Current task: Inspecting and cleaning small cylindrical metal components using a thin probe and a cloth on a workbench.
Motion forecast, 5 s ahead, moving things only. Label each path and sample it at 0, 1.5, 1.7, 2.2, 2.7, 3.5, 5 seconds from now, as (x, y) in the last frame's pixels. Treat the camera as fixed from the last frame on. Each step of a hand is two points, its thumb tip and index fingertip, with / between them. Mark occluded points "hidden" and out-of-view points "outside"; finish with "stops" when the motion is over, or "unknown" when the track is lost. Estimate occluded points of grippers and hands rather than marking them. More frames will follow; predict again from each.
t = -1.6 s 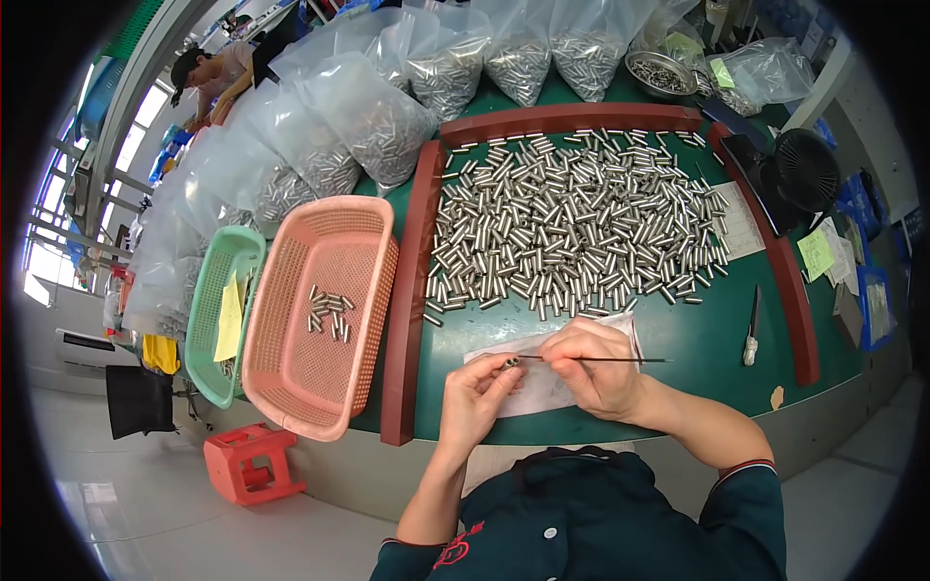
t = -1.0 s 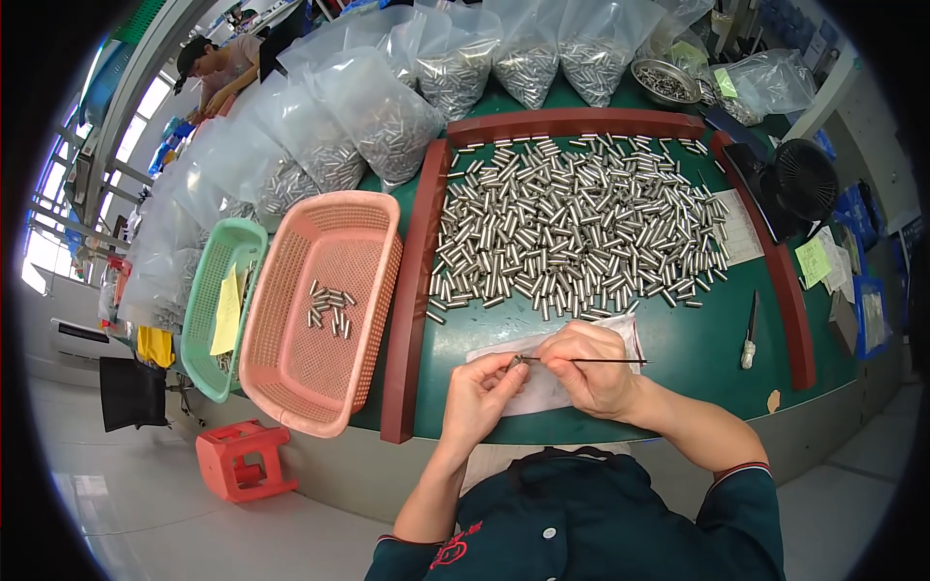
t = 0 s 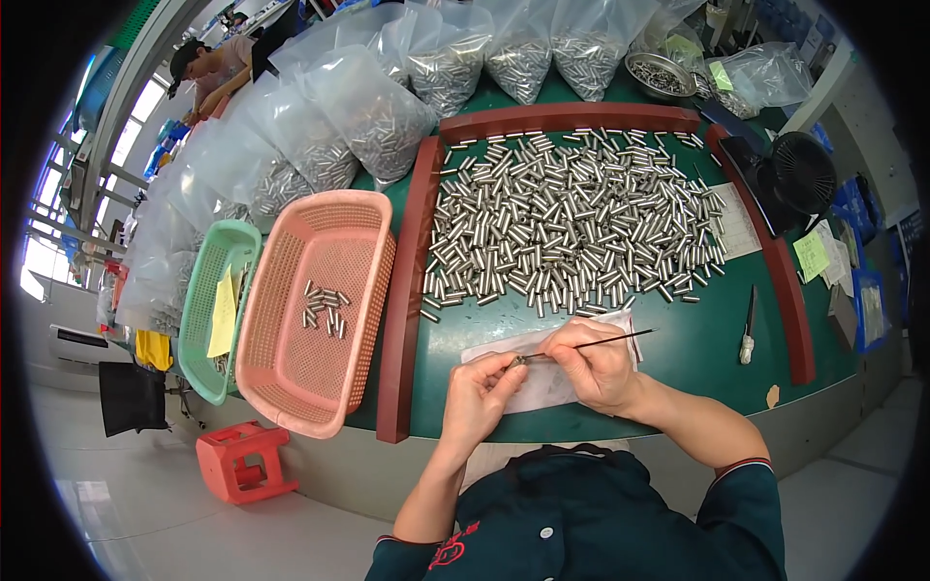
thin black metal probe: (589, 344) (617, 339) (595, 355) (588, 359) (597, 349) (596, 325) (605, 348)
right hand: (548, 349)/(546, 351) (564, 346)/(563, 344) (553, 356)/(553, 356) (545, 360)/(547, 355) (555, 349)/(555, 349) (566, 328)/(554, 337) (560, 352)/(558, 356)

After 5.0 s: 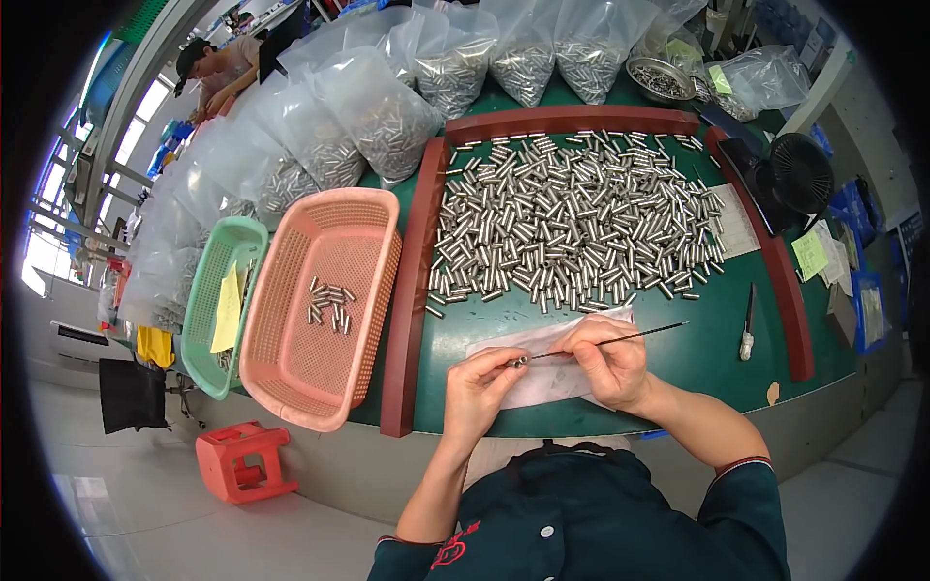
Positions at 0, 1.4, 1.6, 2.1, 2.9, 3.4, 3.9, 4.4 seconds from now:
thin black metal probe: (607, 341) (588, 382) (585, 378) (582, 371) (584, 381) (574, 367) (589, 367) (589, 366)
left hand: (517, 369)/(520, 354) (512, 363)/(507, 353) stops
right hand: (564, 345)/(561, 350) (544, 378)/(548, 374) (542, 376)/(547, 371) (541, 368)/(547, 364) (542, 375)/(547, 372) (549, 369)/(554, 364) stops

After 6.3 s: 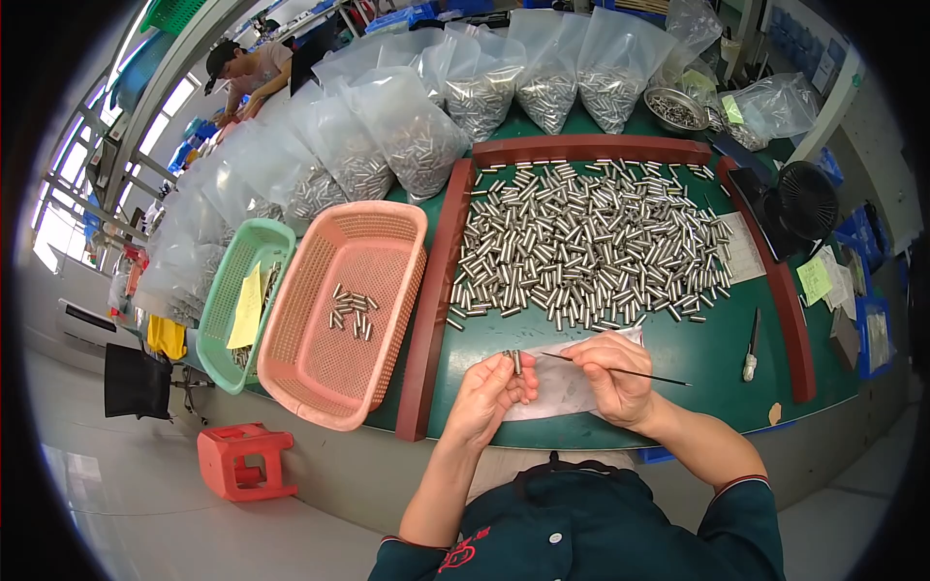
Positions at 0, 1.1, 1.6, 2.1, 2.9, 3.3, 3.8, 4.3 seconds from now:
thin black metal probe: (615, 369) (625, 387) (612, 392) (601, 400) (605, 420) (616, 395) (607, 399) (639, 389)
pair of small metal cylinders: (514, 363) (517, 382) (508, 377) (512, 377) (506, 371) (524, 383) (527, 383) (419, 388)
left hand: (501, 357)/(526, 364) (519, 387)/(526, 374) (503, 378)/(522, 382) (508, 380)/(525, 383) (509, 376)/(518, 375) (524, 387)/(531, 376) (526, 387)/(531, 375) (411, 389)/(412, 373)
right hand: (576, 364)/(575, 361) (583, 382)/(581, 380) (572, 388)/(570, 382) (558, 398)/(559, 389) (559, 409)/(566, 403) (568, 391)/(574, 387) (558, 397)/(567, 390) (593, 375)/(600, 367)

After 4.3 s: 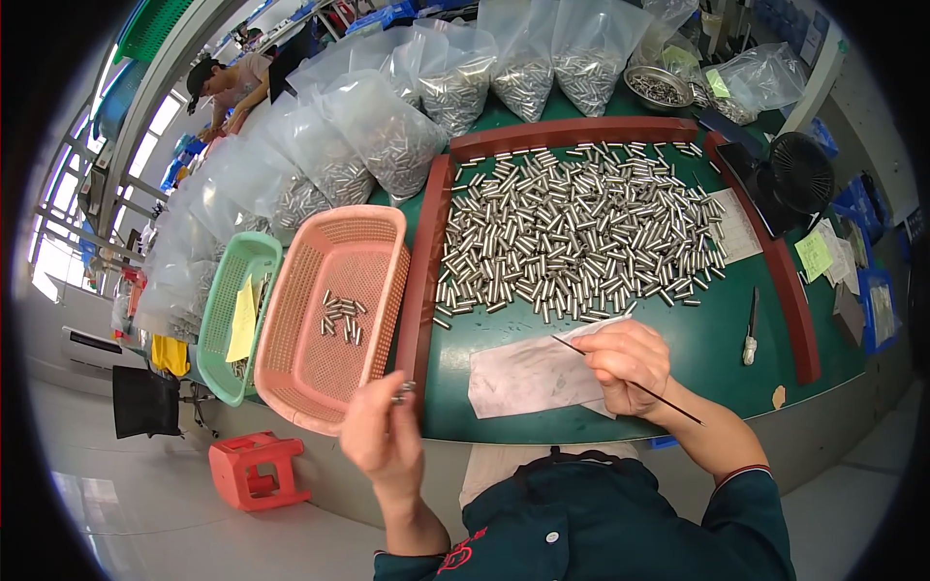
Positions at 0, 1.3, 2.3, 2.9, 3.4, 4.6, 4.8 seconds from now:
thin black metal probe: (628, 381) (626, 362) (578, 333) (582, 333) (604, 373) (619, 360) (610, 369)
small metal cylinder: hidden (488, 278) (525, 348) (513, 329) (532, 336) (520, 342) (521, 348)
left hand: (397, 392)/(395, 377) (483, 293)/(481, 276) (510, 362)/(515, 354) (504, 336)/(509, 319) (523, 345)/(524, 333) (508, 347)/(507, 334) (508, 353)/(508, 340)
right hand: (578, 369)/(585, 360) (579, 346)/(586, 343) (557, 340)/(573, 344) (561, 342)/(574, 345) (561, 362)/(570, 353) (573, 354)/(576, 346) (569, 363)/(572, 354)

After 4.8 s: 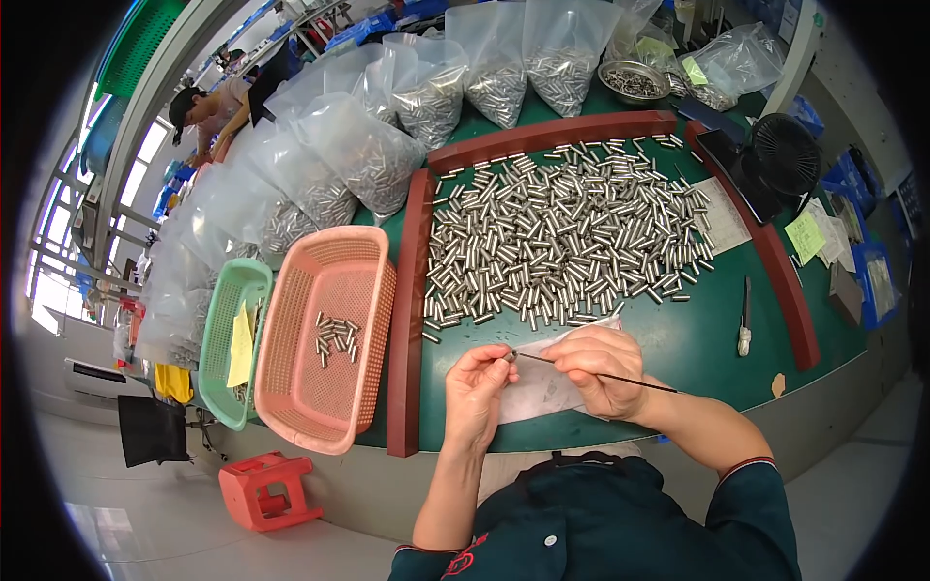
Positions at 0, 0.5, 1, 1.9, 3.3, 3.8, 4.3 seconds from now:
thin black metal probe: (597, 373) (587, 388) (579, 403) (584, 388) (611, 345) (587, 321) (583, 320)
small metal cylinder: (511, 356) (513, 358) (513, 355) (494, 362) (507, 362) (539, 377) (539, 377)
left hand: (498, 362)/(498, 349) (500, 364)/(499, 354) (503, 366)/(498, 353) (478, 364)/(484, 361) (495, 372)/(492, 365) (528, 396)/(519, 369) (526, 397)/(516, 373)
right hand: (556, 370)/(558, 361) (546, 380)/(555, 372) (541, 389)/(545, 380) (543, 388)/(546, 373) (568, 340)/(565, 333) (561, 325)/(552, 329) (557, 322)/(545, 327)

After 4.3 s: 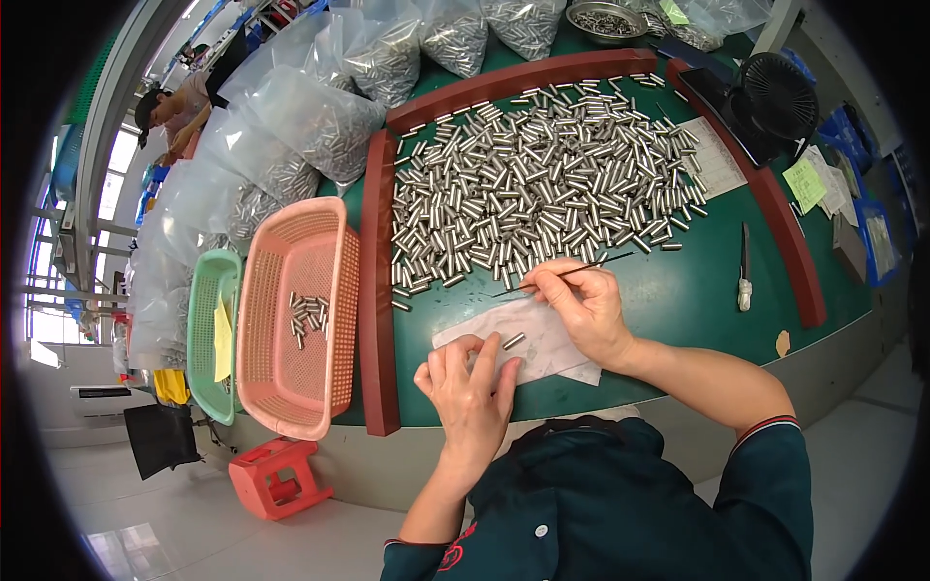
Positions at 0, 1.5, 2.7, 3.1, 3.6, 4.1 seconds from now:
thin black metal probe: (564, 275) (565, 264) (597, 316) (605, 355) (584, 359) (580, 357)
small metal cylinder: (513, 341) (446, 447) (474, 397) (490, 345) stops
left hand: (508, 362)/(494, 337) (465, 443)/(456, 438) (497, 393)/(486, 386) (503, 351)/(493, 340) stops
right hand: (535, 278)/(522, 284) (560, 262)/(548, 269) (581, 325)/(569, 311) (562, 363)/(562, 344) (533, 368)/(539, 350) (527, 363)/(536, 351)

